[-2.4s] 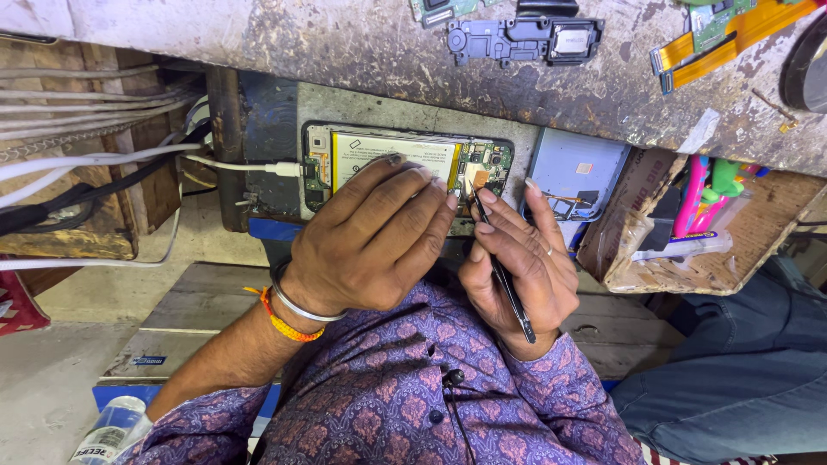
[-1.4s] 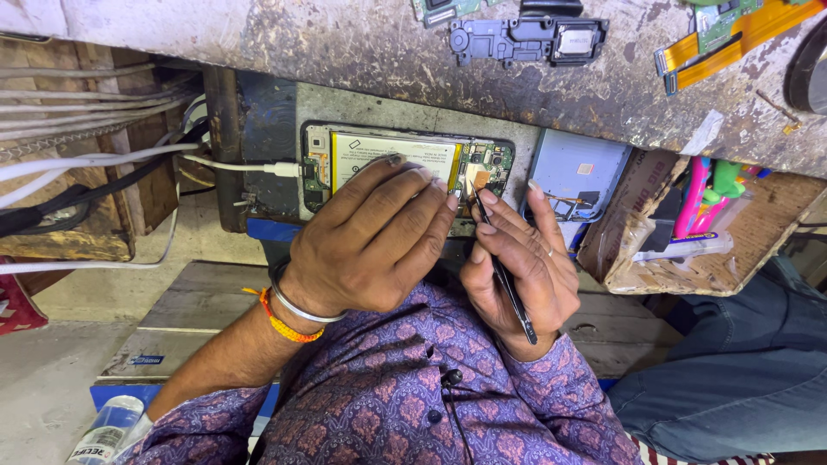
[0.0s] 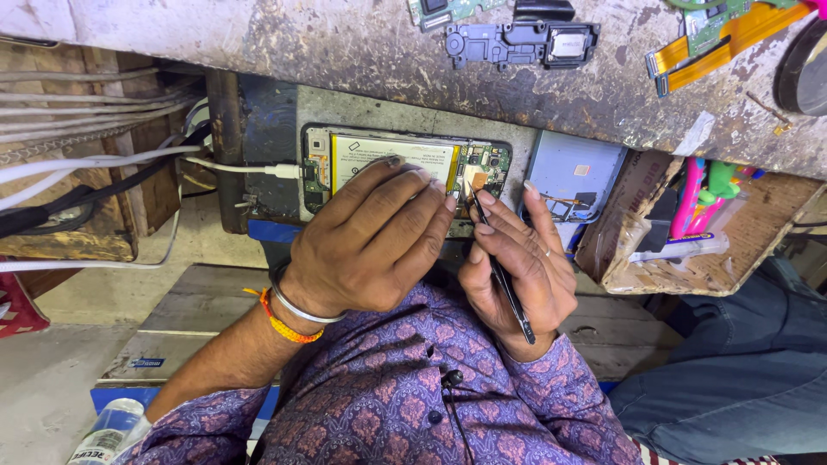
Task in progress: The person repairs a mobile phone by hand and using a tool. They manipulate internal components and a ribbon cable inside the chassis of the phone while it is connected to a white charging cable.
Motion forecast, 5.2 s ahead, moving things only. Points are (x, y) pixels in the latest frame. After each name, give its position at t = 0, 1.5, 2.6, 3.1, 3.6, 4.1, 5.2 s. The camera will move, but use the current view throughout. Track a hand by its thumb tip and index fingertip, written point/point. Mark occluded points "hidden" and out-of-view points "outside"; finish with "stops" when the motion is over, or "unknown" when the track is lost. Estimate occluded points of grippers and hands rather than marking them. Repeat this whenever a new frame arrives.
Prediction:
opened mobile phone chassis: (407, 160) (406, 160) (412, 164) (408, 184) (417, 186) (430, 228) (423, 173)
black metal tweezers: (503, 274) (504, 274) (563, 285) (556, 293) (550, 290) (582, 267) (569, 278)
white charging cable: (227, 168) (227, 168) (227, 168) (227, 168) (227, 168) (178, 199) (188, 177)
left hand: (437, 236)/(446, 200) (435, 237)/(444, 201) (437, 228)/(452, 204) (310, 210)/(291, 124) (388, 227)/(410, 129) (405, 247)/(405, 210) (415, 224)/(416, 191)
right hand: (478, 237)/(484, 230) (478, 239)/(484, 232) (533, 264)/(536, 246) (518, 273)/(516, 253) (513, 274)/(511, 257) (563, 274)/(589, 226) (568, 288)/(565, 235)

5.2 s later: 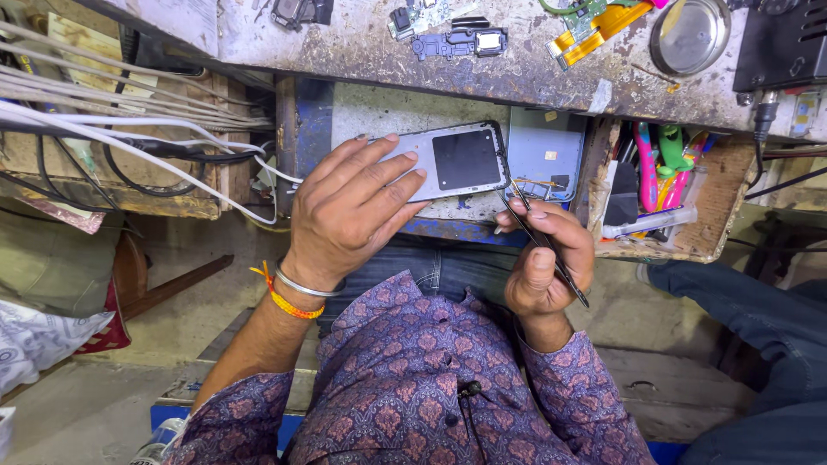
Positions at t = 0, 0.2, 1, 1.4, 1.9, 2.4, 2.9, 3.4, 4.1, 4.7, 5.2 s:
black metal tweezers: (547, 248) (546, 249) (491, 264) (475, 243) stops
left hand: (420, 206)/(418, 173) (419, 206)/(418, 173) (422, 194)/(417, 173) (423, 192)/(416, 156) stops
right hand: (544, 252)/(542, 217) (544, 254)/(540, 220) (465, 241)/(484, 240) (448, 219)/(466, 231) (442, 217)/(461, 228) (440, 219)/(460, 226) (441, 217)/(458, 224) (440, 218)/(456, 225) (447, 222)/(464, 223) stops

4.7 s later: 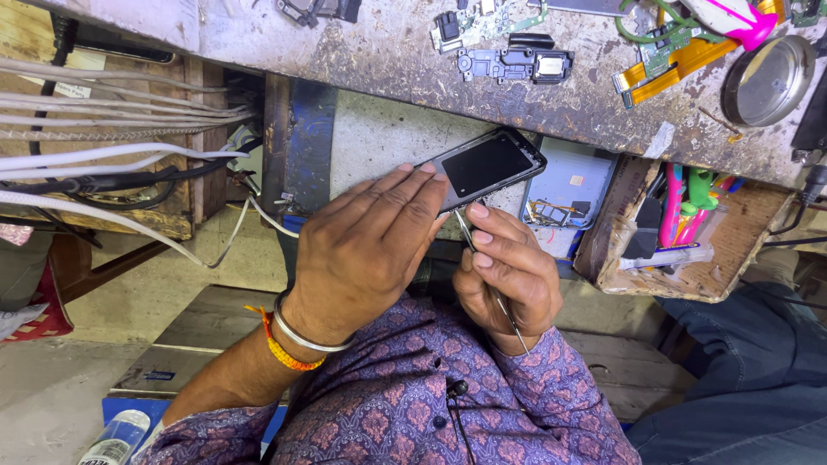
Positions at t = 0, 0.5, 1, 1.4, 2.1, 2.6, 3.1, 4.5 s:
opened mobile phone chassis: (448, 178) (448, 178) (447, 179) (450, 188) (475, 199) (473, 191) stops
black metal tweezers: (491, 283) (491, 283) (489, 282) (527, 286) (533, 302) (504, 286) stops
white charging cable: (248, 199) (249, 199) (249, 200) (252, 208) (256, 218) (258, 202) stops
left hand: (441, 217)/(438, 177) (439, 215)/(436, 175) (438, 216)/(437, 177) (435, 224)/(438, 189) (476, 233)/(473, 200) (468, 228)/(472, 194) stops
right hand: (462, 251)/(486, 259) (460, 251)/(486, 259) (459, 252)/(485, 258) (497, 261)/(538, 267) (492, 255)/(526, 265) (475, 252)/(505, 265) (474, 251)/(503, 262) (472, 242)/(500, 257)

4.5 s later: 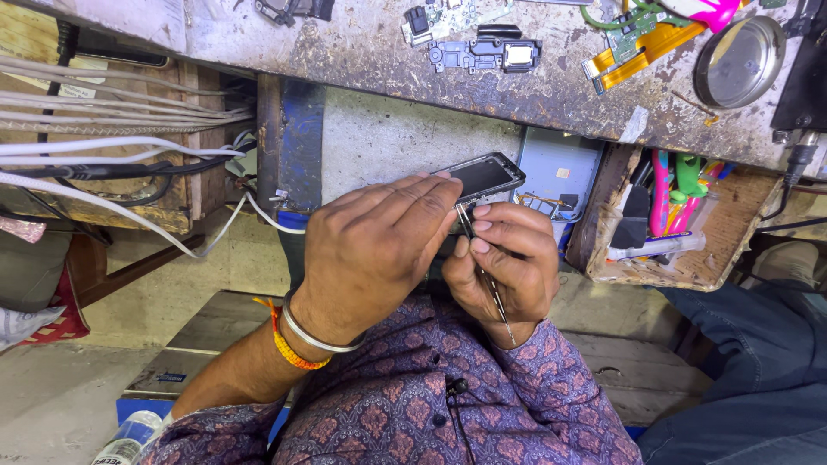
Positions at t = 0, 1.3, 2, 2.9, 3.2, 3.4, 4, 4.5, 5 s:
opened mobile phone chassis: (454, 178) (454, 179) (461, 194) (443, 223) (457, 223) (454, 224) (448, 196) (451, 189) (451, 189)
black metal tweezers: (486, 274) (483, 272) (544, 284) (496, 283) (521, 282) (534, 279) (549, 265) (550, 257) (549, 257)
white charging cable: (246, 195) (245, 195) (235, 217) (254, 273) (275, 258) (276, 242) (262, 227) (257, 218) (256, 219)
left hand: (449, 216)/(451, 180) (448, 212)/(450, 182) (451, 232)/(451, 184) (437, 261)/(422, 199) (457, 282)/(398, 174) (462, 281)/(420, 190) (461, 283)/(426, 169) (464, 272)/(428, 165) (467, 269)/(428, 165)
right hand: (455, 233)/(482, 246) (454, 231)/(480, 244) (529, 250)/(542, 220) (441, 257)/(447, 227) (471, 242)/(465, 226) (479, 240)/(469, 226) (497, 226)/(478, 213) (486, 222)/(481, 220) (484, 223)/(482, 222)

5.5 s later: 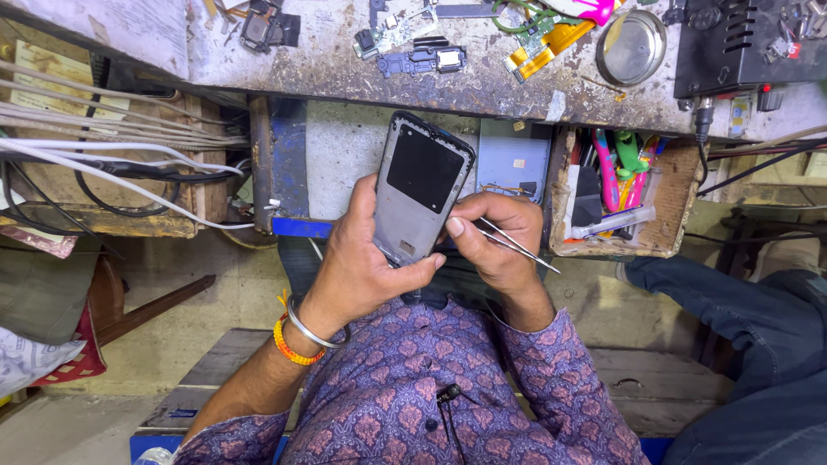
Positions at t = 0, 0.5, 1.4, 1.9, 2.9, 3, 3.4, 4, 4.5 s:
opened mobile phone chassis: (419, 191) (419, 191) (418, 188) (418, 170) (429, 181) (433, 176) (400, 247) (425, 214) (422, 197)
black metal tweezers: (514, 244) (514, 245) (507, 229) (515, 207) (522, 222) (529, 222) (563, 264) (533, 262) (550, 257)
white charging cable: (252, 225) (252, 226) (217, 244) (209, 244) (244, 240) (254, 234) (262, 263) (277, 255) (275, 241)
left hand: (440, 260)/(397, 172) (439, 261)/(397, 172) (426, 268)/(386, 179) (422, 262)/(378, 172) (441, 259)/(381, 156) (445, 261)/(405, 170) (373, 267)/(373, 223) (386, 233)/(410, 189) (404, 227)/(408, 200)
right hand: (451, 220)/(453, 219) (452, 220)/(453, 219) (456, 203)/(449, 208) (465, 179)/(455, 185) (469, 195)/(469, 200) (477, 193)/(474, 194) (535, 226)/(529, 209) (512, 236)/(525, 209) (520, 239)/(533, 219)

